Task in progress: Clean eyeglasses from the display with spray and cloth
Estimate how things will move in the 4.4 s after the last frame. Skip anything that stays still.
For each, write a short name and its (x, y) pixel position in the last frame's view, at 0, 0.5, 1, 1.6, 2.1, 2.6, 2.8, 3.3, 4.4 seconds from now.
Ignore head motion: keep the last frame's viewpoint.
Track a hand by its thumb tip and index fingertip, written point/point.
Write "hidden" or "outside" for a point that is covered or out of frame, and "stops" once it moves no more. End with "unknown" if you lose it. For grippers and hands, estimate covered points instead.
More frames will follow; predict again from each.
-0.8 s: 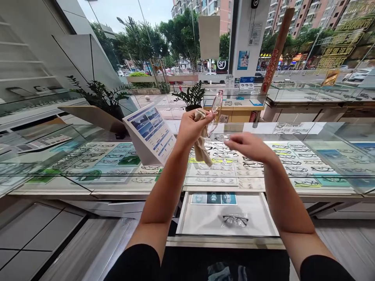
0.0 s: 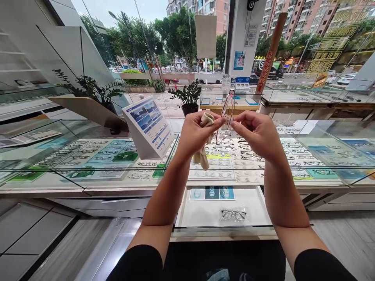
pink clear-framed eyeglasses: (226, 117) (222, 120) (221, 115) (209, 107) (223, 112) (229, 114) stops
beige cleaning cloth: (203, 140) (200, 143) (206, 138) (202, 133) (208, 143) (184, 153) (178, 153) (168, 154) hidden
left hand: (233, 123)/(222, 124) (226, 126)/(217, 129) (230, 118)/(217, 125) (216, 107)/(207, 117) (230, 119)/(218, 123) (197, 117)/(192, 122) (184, 128)/(179, 129) (190, 136)/(186, 137) (188, 104)/(199, 109)
right hand: (229, 123)/(234, 129) (247, 108)/(254, 100) (237, 118)/(246, 98) (231, 126)/(234, 113) (215, 129)/(214, 120) (222, 126)/(221, 119) stops

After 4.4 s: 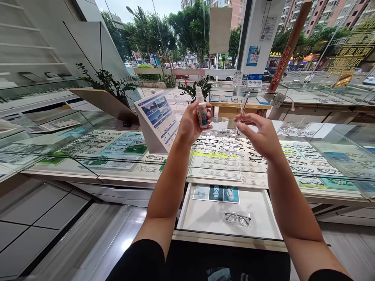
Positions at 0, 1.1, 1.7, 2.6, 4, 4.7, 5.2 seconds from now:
pink clear-framed eyeglasses: (243, 113) (232, 129) (242, 115) (245, 114) stops
beige cleaning cloth: hidden (178, 150) (178, 150) (178, 150) hidden (196, 132) hidden
small white spray bottle: (202, 111) (223, 121) (229, 124) (195, 117) (194, 135) stops
left hand: (199, 100)/(210, 106) (221, 106)/(221, 126) (230, 112)/(227, 129) (195, 121)/(195, 120) unknown
right hand: (236, 124)/(234, 120) (234, 134)/(227, 135) (243, 122)/(235, 121) stops

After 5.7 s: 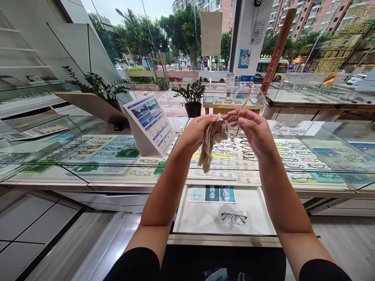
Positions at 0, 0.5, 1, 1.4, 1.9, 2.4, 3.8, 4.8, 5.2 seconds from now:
pink clear-framed eyeglasses: (237, 112) (237, 112) (237, 114) (236, 113) (231, 118) (228, 121) (235, 117) (235, 113) (235, 112)
beige cleaning cloth: (211, 140) (213, 139) (218, 147) (218, 146) (216, 140) (217, 137) (214, 140) (220, 143) (220, 143)
left hand: (220, 118)/(220, 122) (223, 117)/(219, 120) (224, 119)/(221, 123) (226, 123)/(223, 125) (220, 111)/(216, 114) (222, 109)/(216, 116) (220, 121)/(217, 126) (225, 117)/(223, 122) (229, 130)/(226, 121)
right hand: (236, 119)/(229, 116) (235, 120)/(230, 117) (235, 121)/(228, 117) (234, 121)/(229, 118) (230, 124)/(224, 121) (227, 127)/(221, 126) (234, 124)/(228, 122) (235, 121)/(228, 119) (235, 120)/(228, 118)

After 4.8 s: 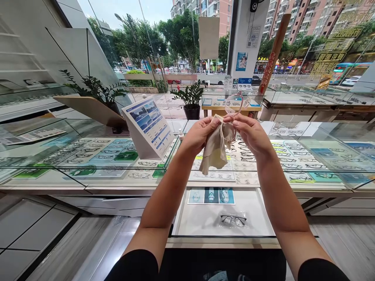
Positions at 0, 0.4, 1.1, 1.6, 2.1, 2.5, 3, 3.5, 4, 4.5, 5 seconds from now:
beige cleaning cloth: (216, 144) (217, 144) (225, 149) (226, 149) (225, 148) (225, 147) (225, 147) (226, 144) stops
left hand: (222, 119)/(220, 124) (226, 131)/(223, 123) (239, 135)/(233, 128) (235, 131)/(232, 135) (235, 137)/(233, 131) (237, 136)/(232, 127) (238, 136)/(233, 125) (237, 130)/(232, 122) (226, 117)/(228, 120) (235, 129)/(231, 124) (232, 126)/(229, 126)

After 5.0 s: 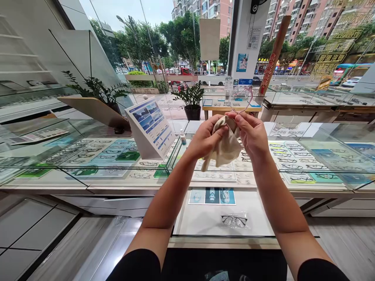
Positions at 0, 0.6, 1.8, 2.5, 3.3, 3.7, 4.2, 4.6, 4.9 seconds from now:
pink clear-framed eyeglasses: (236, 112) (234, 112) (224, 125) (226, 128) (232, 119) (232, 120) (229, 124) (219, 108) (221, 107)
beige cleaning cloth: (224, 143) (224, 144) (213, 137) (213, 140) (200, 133) (199, 121) (204, 126) (191, 120) (193, 119)
left hand: (233, 127)/(229, 127) (226, 118)/(223, 132) (227, 124)/(220, 119) (224, 130)/(219, 125) (195, 106)/(202, 111) (221, 130)/(209, 98) (228, 134)/(217, 108) (215, 118)/(194, 101) (216, 118)/(195, 102)
right hand: (234, 117)/(228, 115) (235, 117)/(230, 116) (222, 131)/(219, 134) (224, 134)/(223, 140) (233, 121)/(232, 128) (235, 120)/(233, 128) (230, 123)/(230, 133) (227, 123)/(243, 96) (231, 120)/(244, 98)

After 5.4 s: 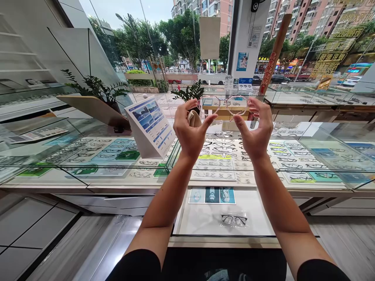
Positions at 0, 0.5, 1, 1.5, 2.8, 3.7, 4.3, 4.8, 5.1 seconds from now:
pink clear-framed eyeglasses: (223, 105) (222, 106) (220, 107) (220, 107) (222, 112) (224, 112) (223, 124) (224, 130) (226, 128)
beige cleaning cloth: (194, 119) (193, 119) (192, 119) (193, 120) (199, 123) (199, 123) (205, 127) (199, 143) (188, 147)
left hand: (216, 115)/(197, 102) (215, 113)/(199, 103) (214, 114)/(197, 103) (212, 117)/(196, 100) (218, 118)/(201, 105) (218, 119)/(202, 105) (226, 132)/(218, 111) (223, 137)/(217, 116) (210, 126)/(206, 119)
right hand: (234, 116)/(246, 95) (235, 115)/(242, 98) (233, 116)/(239, 106) (231, 119)/(240, 105) (245, 109)/(241, 109) (250, 109)/(243, 107) (229, 126)/(231, 129) (227, 133)/(226, 133) (228, 130)/(228, 130)

